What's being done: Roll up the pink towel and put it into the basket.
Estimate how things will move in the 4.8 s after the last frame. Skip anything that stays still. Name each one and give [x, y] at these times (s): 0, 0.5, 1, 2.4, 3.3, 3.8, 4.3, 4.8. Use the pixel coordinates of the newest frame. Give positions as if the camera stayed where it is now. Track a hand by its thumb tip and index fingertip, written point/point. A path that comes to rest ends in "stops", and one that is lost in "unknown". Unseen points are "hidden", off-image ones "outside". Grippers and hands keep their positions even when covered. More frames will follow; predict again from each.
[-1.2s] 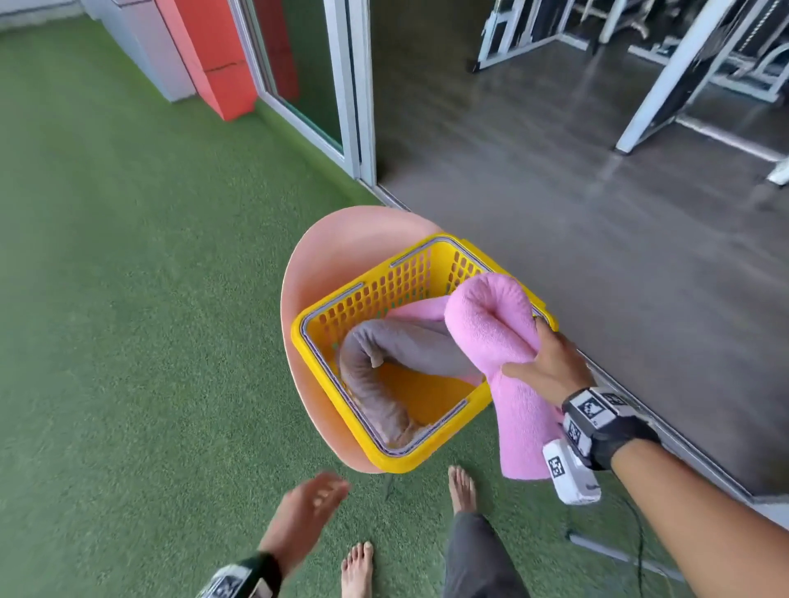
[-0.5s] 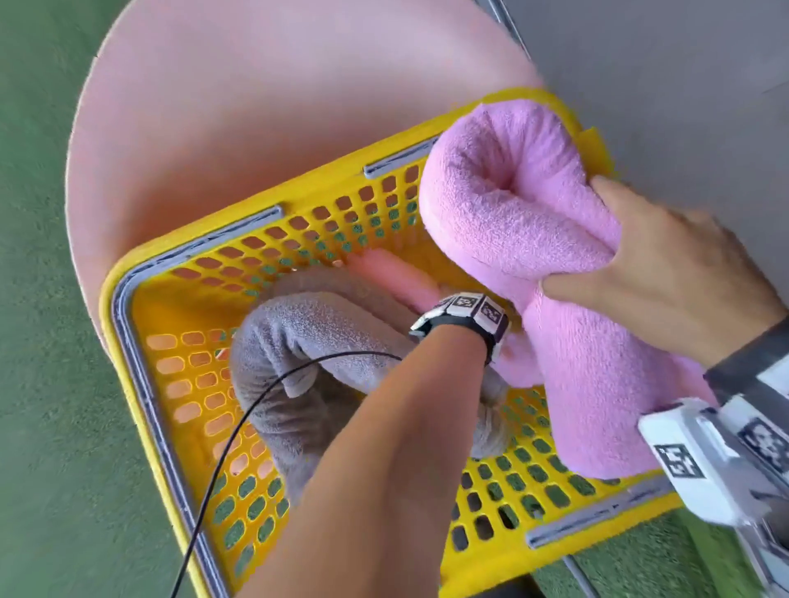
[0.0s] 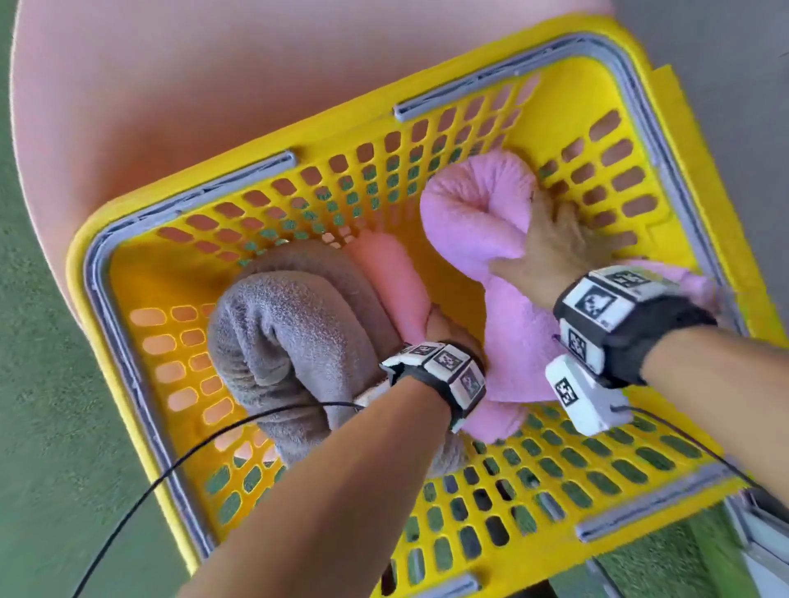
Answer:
pink rolled towel: [499, 253] [470, 256] [418, 240] stops
gray rolled towel with loop: [296, 351] [296, 351] [304, 344] [468, 254] stops
gray rolled towel: [339, 277] [339, 277] [339, 277] [342, 319] [549, 255] [532, 264] stops
brownish-gray rolled towel: hidden hidden hidden hidden [323, 352] [329, 321] [366, 307] [350, 310]
left hand: [476, 360]/[463, 339] [481, 319]/[483, 319] [317, 385]/[263, 392] [319, 367]/[274, 378] [532, 309]/[502, 321] [329, 356]/[300, 366] [389, 322]/[376, 307] [343, 342]/[320, 346]
right hand: [492, 264]/[541, 184] [474, 292]/[500, 259] [313, 413]/[375, 333] [402, 348]/[421, 311] [581, 278]/[621, 195] [332, 353]/[379, 300] [383, 340]/[402, 310] [374, 330]/[391, 328]

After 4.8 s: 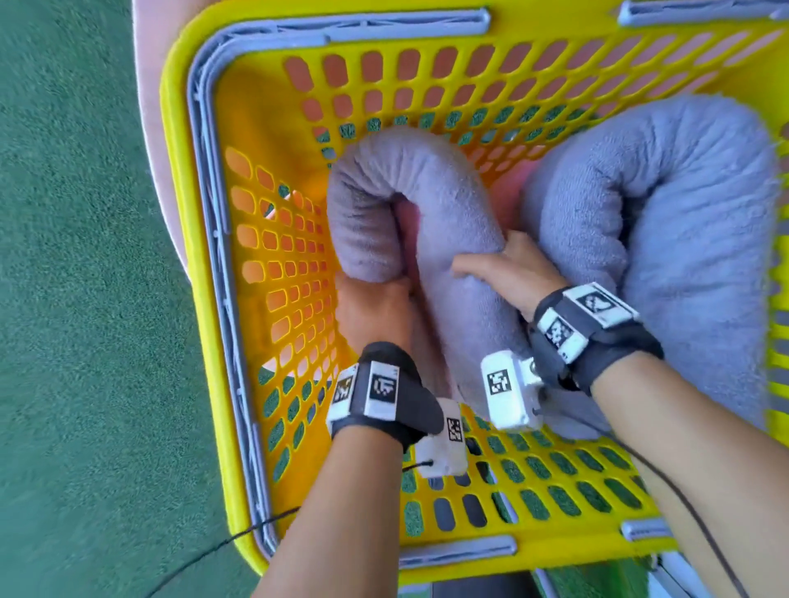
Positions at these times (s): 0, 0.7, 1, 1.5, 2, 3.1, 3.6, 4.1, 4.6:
gray rolled towel with loop: [550, 224] [550, 224] [550, 224] [550, 224] [550, 224] [550, 224] [550, 224] [581, 231] [559, 226]
gray rolled towel: [660, 234] [660, 234] [660, 234] [660, 234] [660, 234] [631, 233] [414, 247] [405, 257] [405, 257]
brownish-gray rolled towel: [425, 240] [431, 237] [428, 238] [422, 245] [416, 249] [410, 272] hidden hidden hidden
left hand: [401, 273]/[371, 271] [389, 279]/[326, 239] [445, 221]/[441, 267] [427, 244]/[437, 269] [369, 279]/[331, 263] [597, 302]/[534, 270] [395, 325]/[322, 293] [541, 263]/[527, 241] [504, 243]/[504, 258]
right hand: [445, 269]/[460, 274] [442, 288]/[488, 257] [448, 292]/[466, 273] [466, 269]/[498, 226] [449, 278]/[484, 263] [644, 280]/[720, 242] [478, 304]/[523, 251] [546, 266]/[582, 260] [519, 287]/[517, 274]

